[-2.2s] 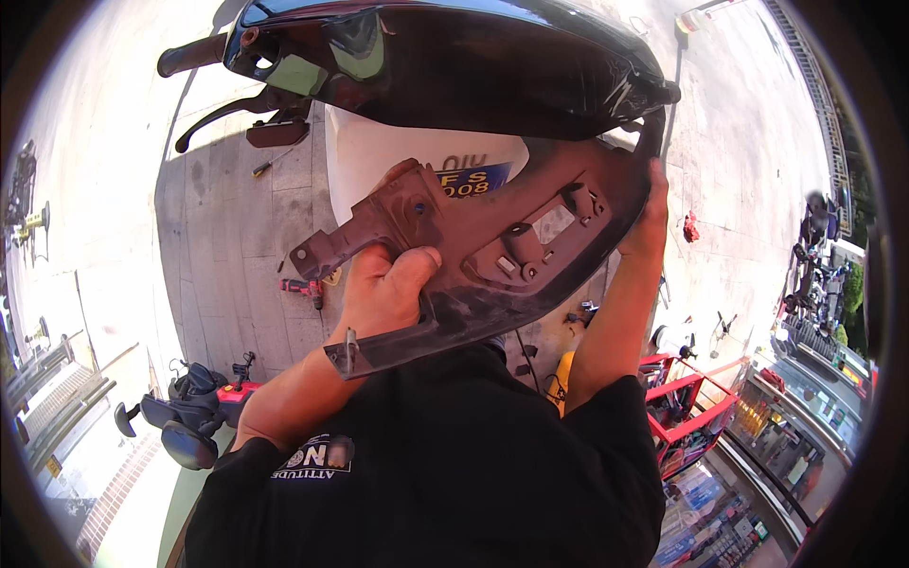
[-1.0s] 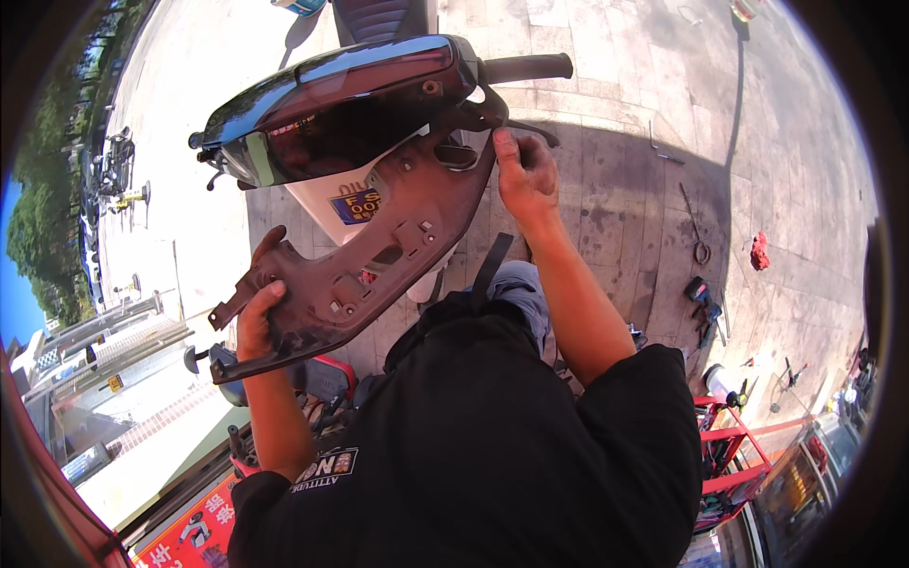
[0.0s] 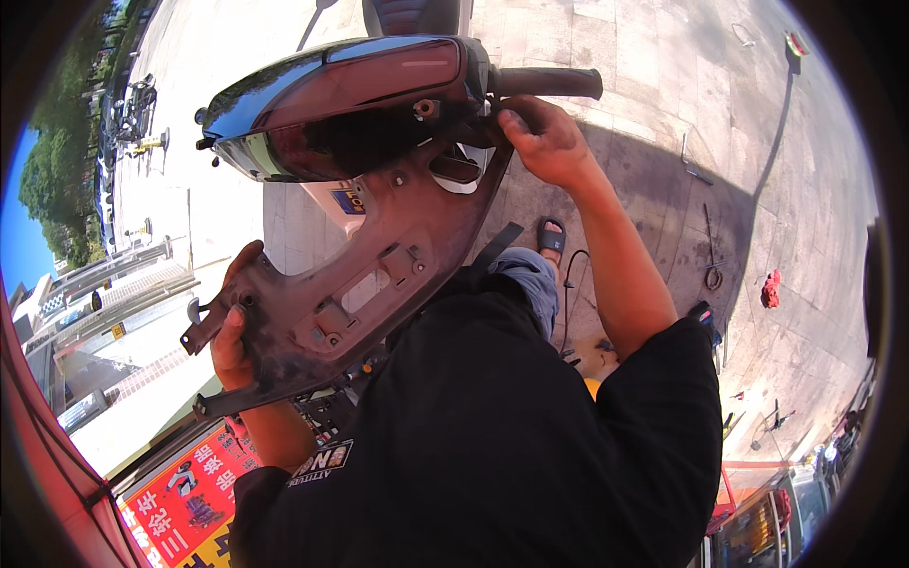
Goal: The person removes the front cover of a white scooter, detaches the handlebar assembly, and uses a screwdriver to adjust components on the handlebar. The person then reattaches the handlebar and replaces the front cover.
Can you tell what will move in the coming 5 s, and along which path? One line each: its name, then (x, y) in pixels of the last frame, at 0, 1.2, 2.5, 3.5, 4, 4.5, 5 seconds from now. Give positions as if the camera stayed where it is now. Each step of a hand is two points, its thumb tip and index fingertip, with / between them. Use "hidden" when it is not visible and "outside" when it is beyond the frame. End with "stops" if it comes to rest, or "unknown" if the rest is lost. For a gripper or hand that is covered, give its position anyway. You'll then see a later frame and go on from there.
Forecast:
dark plastic handlebar cover panel: (362, 277) (487, 319) (579, 292) (551, 166) (600, 128) (605, 152) (587, 107)
left hand: (240, 315)/(254, 253) (435, 410)/(395, 334) (543, 373)/(545, 355) (586, 226)/(579, 222) (566, 151)/(542, 151) (502, 136)/(500, 130) (515, 128)/(510, 125)
right hand: (501, 116)/(500, 106) (522, 111)/(489, 117) (517, 121)/(506, 133) (523, 116)/(517, 123) (530, 125)/(514, 119) (516, 121)/(506, 124) (506, 120)/(508, 130)

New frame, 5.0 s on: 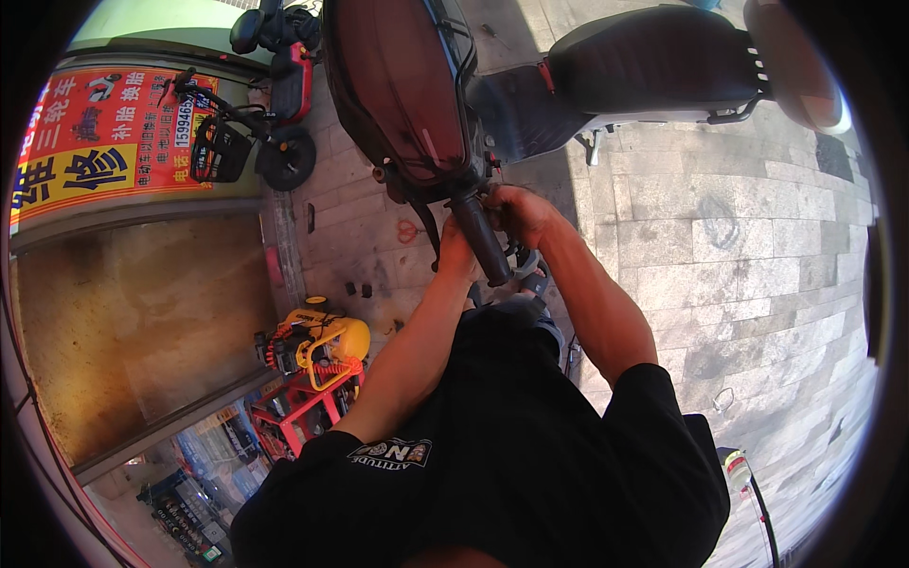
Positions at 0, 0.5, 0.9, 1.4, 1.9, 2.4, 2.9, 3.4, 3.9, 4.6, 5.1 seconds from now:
dark plastic handlebar cover panel: (520, 266) (525, 277) (529, 286) (482, 306) (342, 261) (337, 301) (324, 267) (310, 229) stops
small black plastic part: hidden hidden hidden hidden (352, 287) (375, 294) (345, 278) (343, 217) (325, 145) (383, 48) (430, 51)
left hand: (477, 208)/(480, 202) (487, 213)/(495, 205) (501, 225)/(499, 208) (495, 323)/(485, 307) (315, 310)/(321, 303) (330, 291)/(333, 286) (327, 282)/(331, 278) (294, 196)/(301, 201) (331, 34)/(340, 37) outside outside
right hand: (486, 196)/(478, 200) (502, 200)/(499, 200) (514, 245)/(506, 247) (448, 296)/(444, 295) (355, 295)/(351, 283) (370, 301)/(380, 286) (340, 282)/(349, 279) (335, 215)/(342, 209) (319, 139)/(331, 135) (377, 43)/(387, 40) (429, 45)/(435, 42)

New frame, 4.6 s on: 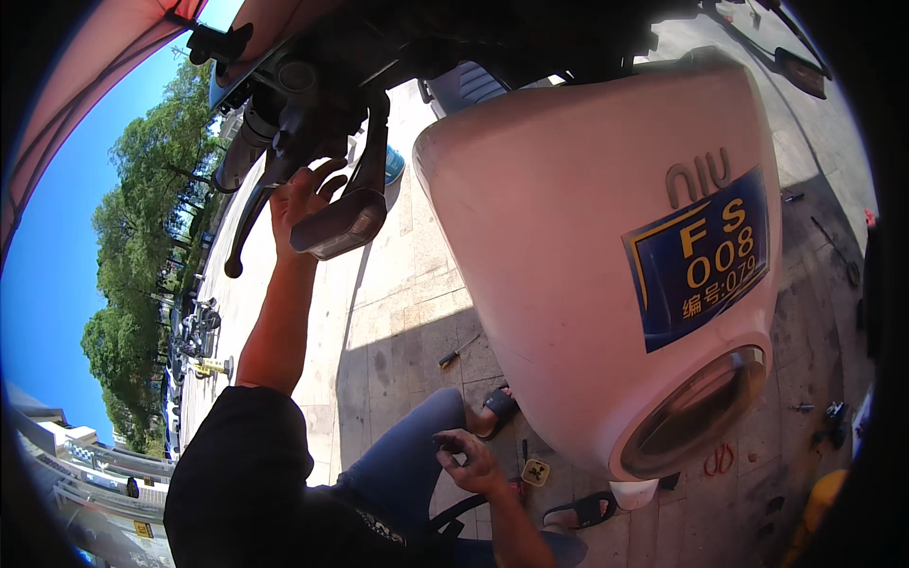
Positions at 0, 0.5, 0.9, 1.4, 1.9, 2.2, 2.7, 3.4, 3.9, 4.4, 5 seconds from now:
small black plastic part: (453, 447) (484, 367) (475, 370) (494, 373) (503, 367) (581, 476) outside (694, 473) (607, 513) (540, 389) (543, 396)
left hand: (323, 192)/(303, 142) (352, 84)/(339, 39) (395, 53)/(370, 19) (411, 49)/(389, 21) (416, 47)/(397, 21) (415, 54)/(393, 28) (409, 193)/(396, 177) (355, 192)/(345, 179) (355, 42)/(350, 30) (424, 142)/(422, 116) (474, 364)/(472, 357)
right hand: (439, 454)/(440, 436) (472, 368)/(470, 353) (467, 372)/(467, 359) (485, 370)/(483, 359) (492, 367)/(493, 353) (477, 476)/(478, 441) outside (685, 470)/(689, 473) (604, 509)/(606, 511) (534, 387)/(541, 385) (532, 397)/(541, 390)

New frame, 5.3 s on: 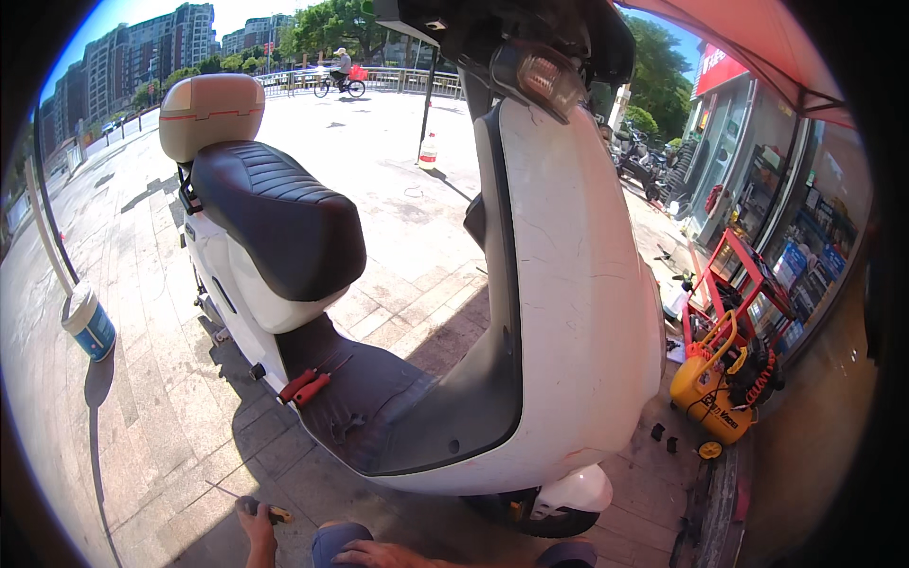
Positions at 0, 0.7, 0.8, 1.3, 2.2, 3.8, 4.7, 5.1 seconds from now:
black and yellow screwdriver: (264, 508) (702, 382) (739, 313) (687, 175) (665, 129) (633, 110) (613, 97) (606, 67)
left hand: (267, 511)/(258, 501) (396, 407)/(378, 328) (303, 201)/(304, 165) (405, 58)/(389, 42) (412, 80)/(418, 47) (388, 60)/(401, 43) (403, 57)/(423, 38) (407, 71)/(416, 63)
right hand: outside/(342, 556) (747, 428)/(756, 390) (774, 372)/(775, 345) (731, 226)/(746, 191) (704, 172)/(723, 144) (698, 156)/(702, 121) (659, 146)/(687, 98) (673, 105)/(669, 69)

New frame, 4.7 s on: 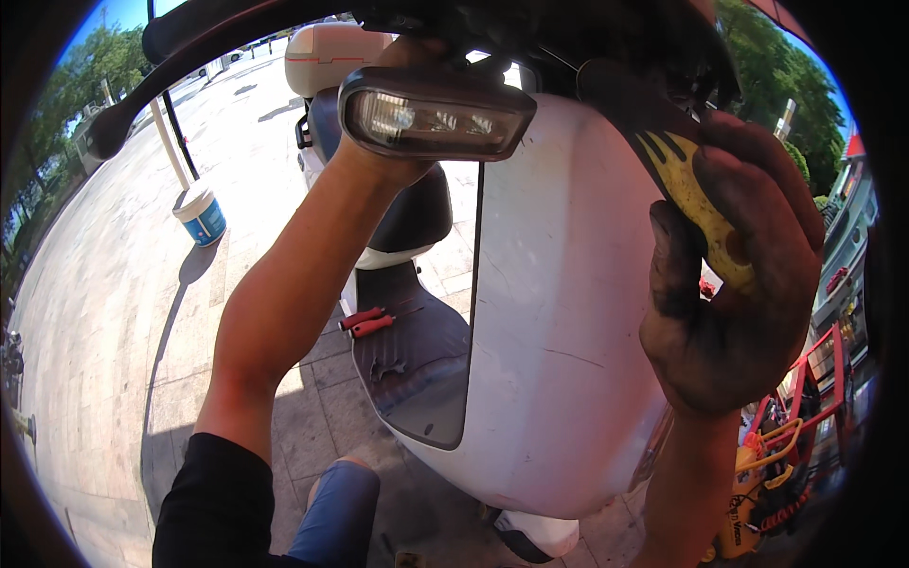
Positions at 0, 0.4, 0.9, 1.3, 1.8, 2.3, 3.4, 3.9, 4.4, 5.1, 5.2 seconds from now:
black and yellow screwdriver: (632, 114) (676, 68) (658, 66) (677, 63) (665, 71) (624, 140) (672, 182) (696, 177) (738, 148) (707, 142) (704, 138)
left hand: (428, 48)/(460, 24) (445, 61)/(466, 48) (447, 44)/(489, 27) (458, 51)/(478, 31) (444, 45)/(476, 24) (490, 67)/(502, 44) (496, 133)/(502, 90) (496, 112)/(458, 65) (438, 232)/(439, 236) (414, 379)/(414, 373) (414, 381)/(413, 375)
right hand: (703, 205)/(764, 134) (767, 145)/(772, 88) (744, 136)/(762, 76) (763, 108)/(773, 83) (749, 141)/(760, 80) (652, 236)/(687, 139) (717, 280)/(744, 199) (765, 282)/(776, 180) (773, 235)/(800, 170) (735, 214)/(754, 158) (738, 213)/(754, 154)

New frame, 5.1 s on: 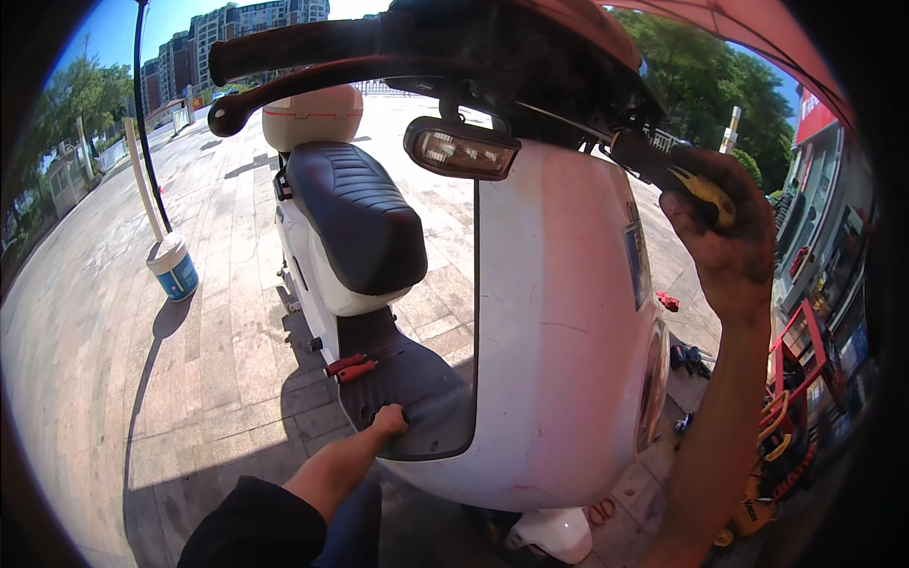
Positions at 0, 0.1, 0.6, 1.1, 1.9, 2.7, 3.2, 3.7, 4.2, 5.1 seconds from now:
black and yellow screwdriver: (639, 156) (636, 154) (631, 149) (632, 146) (637, 139) (641, 137) (628, 149) (631, 144) (643, 153) (641, 149)
left hand: (400, 422)/(399, 417) (400, 423)/(399, 418) (422, 357)/(425, 349) (409, 85)/(435, 74) (425, 80)/(439, 70) (421, 78)/(439, 74) (423, 85)/(440, 73) (456, 102)/(476, 81) (442, 89)/(471, 73) (433, 82)/(463, 71)
right hand: (668, 204)/(676, 159) (670, 202)/(676, 157) (662, 183)/(658, 143) (673, 158)/(699, 140) (695, 150)/(710, 119) (700, 145)/(693, 144) (693, 181)/(715, 152) (684, 161)/(690, 154) (702, 176)/(725, 150) (686, 164)/(710, 155)

